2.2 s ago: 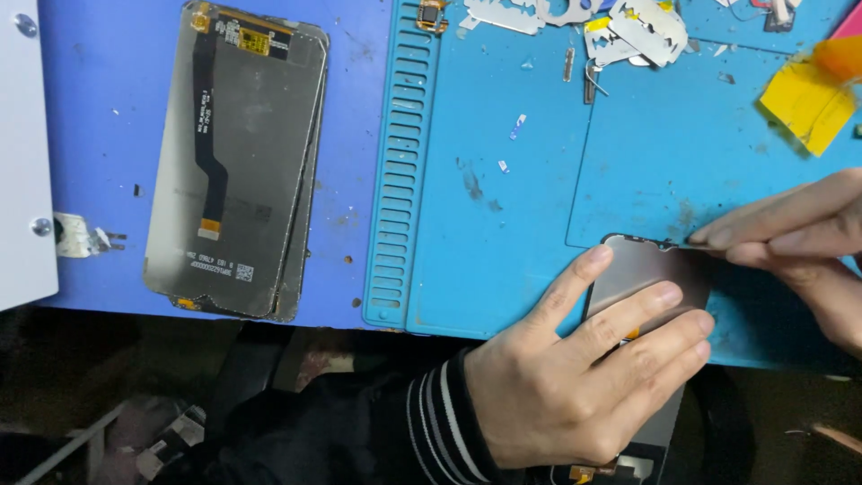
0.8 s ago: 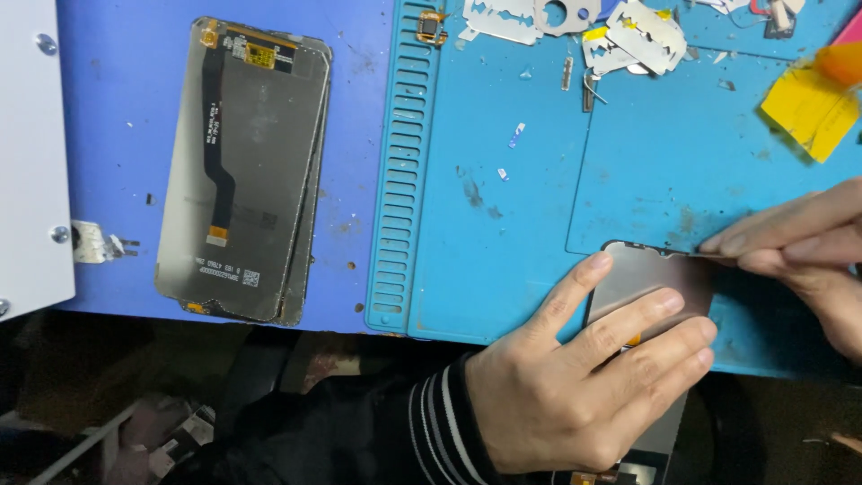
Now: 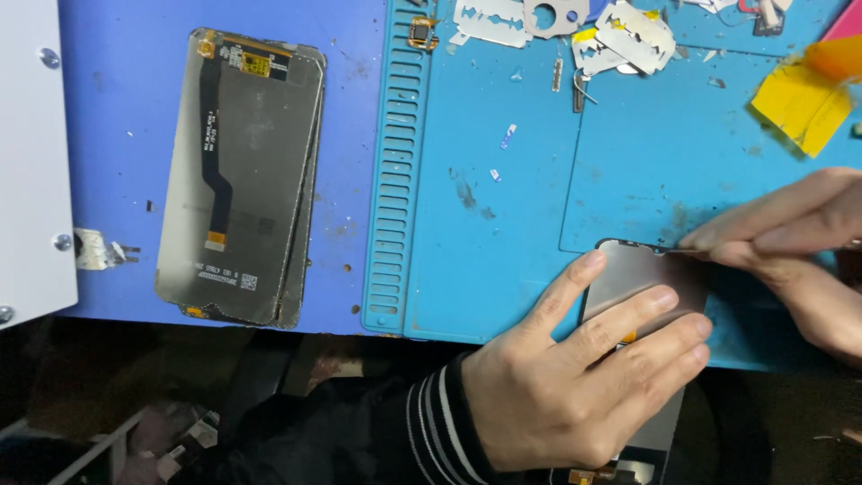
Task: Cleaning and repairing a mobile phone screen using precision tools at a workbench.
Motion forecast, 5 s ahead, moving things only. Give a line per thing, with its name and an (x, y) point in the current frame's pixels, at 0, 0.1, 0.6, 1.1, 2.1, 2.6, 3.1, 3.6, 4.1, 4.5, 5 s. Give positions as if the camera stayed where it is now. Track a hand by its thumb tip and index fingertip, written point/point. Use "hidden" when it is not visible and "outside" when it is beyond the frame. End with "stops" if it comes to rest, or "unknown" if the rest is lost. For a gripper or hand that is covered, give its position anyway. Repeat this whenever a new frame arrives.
metal precision craft knife: (781, 248) (780, 250) (787, 254) (782, 245) (773, 244) (796, 252) (816, 247) (832, 250) (850, 261) (843, 260) (835, 276)
right hand: (722, 258)/(688, 249) (768, 268)/(705, 251) (726, 238)/(757, 266) (711, 226)/(708, 249) (710, 245)/(714, 247) (739, 232)/(758, 266) (705, 242)/(779, 251) (726, 237)/(792, 248) (748, 243)/(832, 254) (736, 243)/(813, 263) (783, 255)/(765, 252)

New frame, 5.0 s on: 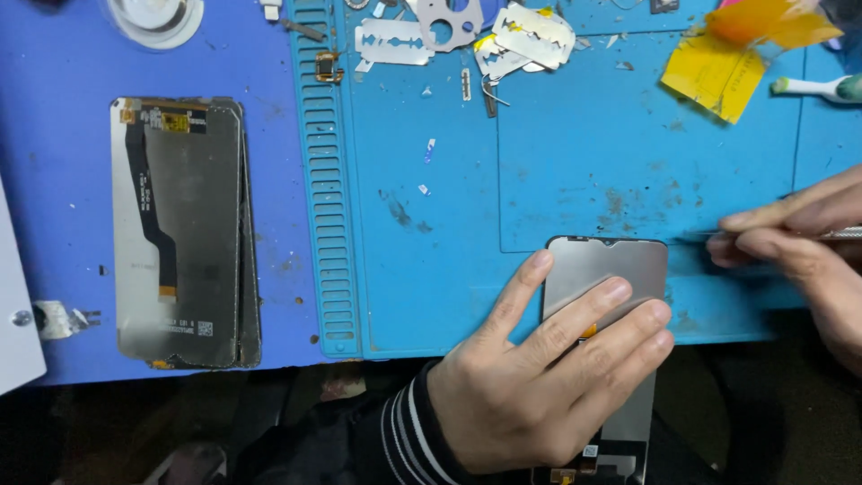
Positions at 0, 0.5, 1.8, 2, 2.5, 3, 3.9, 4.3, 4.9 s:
metal precision craft knife: (795, 236) (743, 239) (754, 243) (742, 244) (734, 238) (730, 253) (726, 244) (726, 249) (726, 260)
left hand: (646, 370)/(667, 334) (626, 378)/(657, 339) (633, 369)/(660, 336) (636, 365)/(658, 340) (630, 371)/(657, 339) (632, 367)/(655, 339) (634, 364)/(656, 335) (636, 362)/(657, 333) (633, 370)/(660, 338)
right hand: (743, 222)/(727, 221) (690, 230)/(713, 242) (696, 237)/(674, 235) (684, 231)/(668, 235) (670, 214)/(670, 245) (681, 232)/(674, 265) (671, 222)/(673, 250) (668, 238)/(664, 261) (667, 228)/(671, 268)

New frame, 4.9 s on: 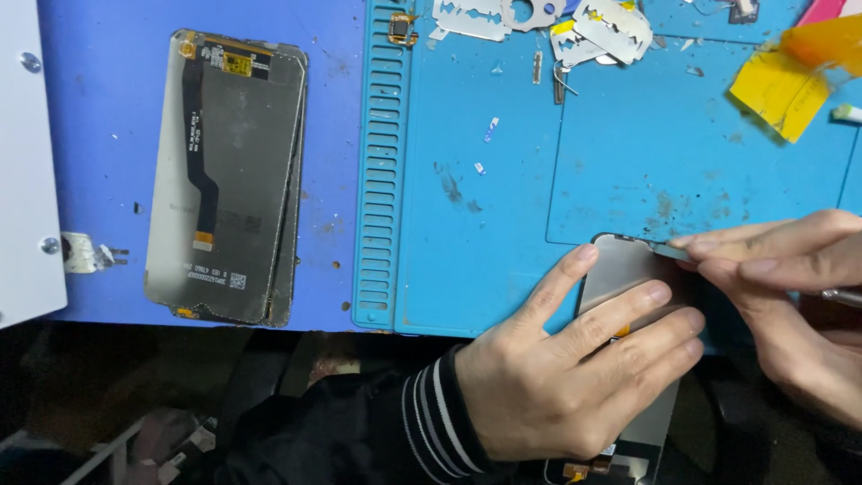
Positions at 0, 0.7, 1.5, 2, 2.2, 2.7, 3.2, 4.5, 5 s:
metal precision craft knife: (770, 279) (779, 256) (770, 256) (766, 257) (772, 260) (766, 265) (766, 257) (770, 261) (773, 265)
right hand: (711, 241)/(710, 282) (709, 242)/(685, 251) (699, 233)/(672, 247) (700, 229)/(672, 244) (712, 248)/(695, 253) (691, 241)/(666, 255) (697, 230)/(679, 256) (695, 233)/(714, 286) (707, 243)/(713, 273)

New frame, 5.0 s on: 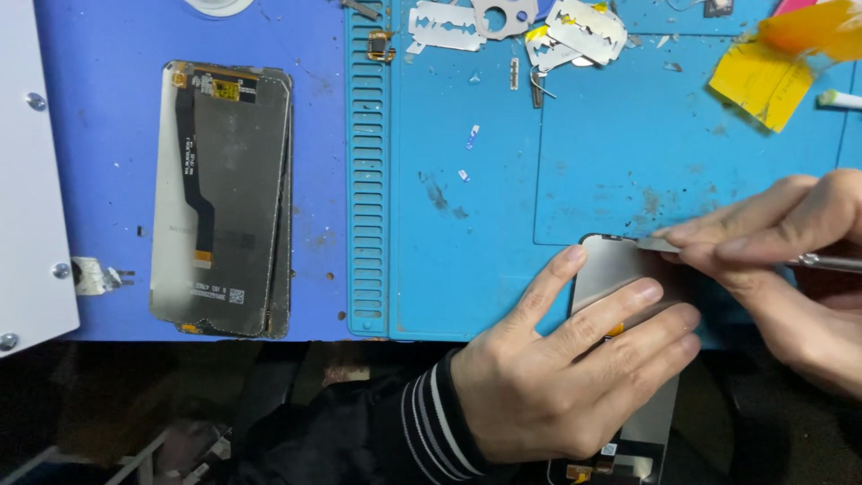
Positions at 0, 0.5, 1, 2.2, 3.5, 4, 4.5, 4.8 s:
metal precision craft knife: (762, 256) (765, 262) (759, 259) (808, 222) (775, 192) (784, 203) (789, 204) (795, 222)
right hand: (695, 236)/(704, 266) (698, 250)/(697, 273) (689, 238)/(724, 269) (786, 212)/(770, 213) (722, 185)/(716, 193) (731, 204)/(760, 198) (747, 195)/(757, 210) (703, 212)/(722, 247)

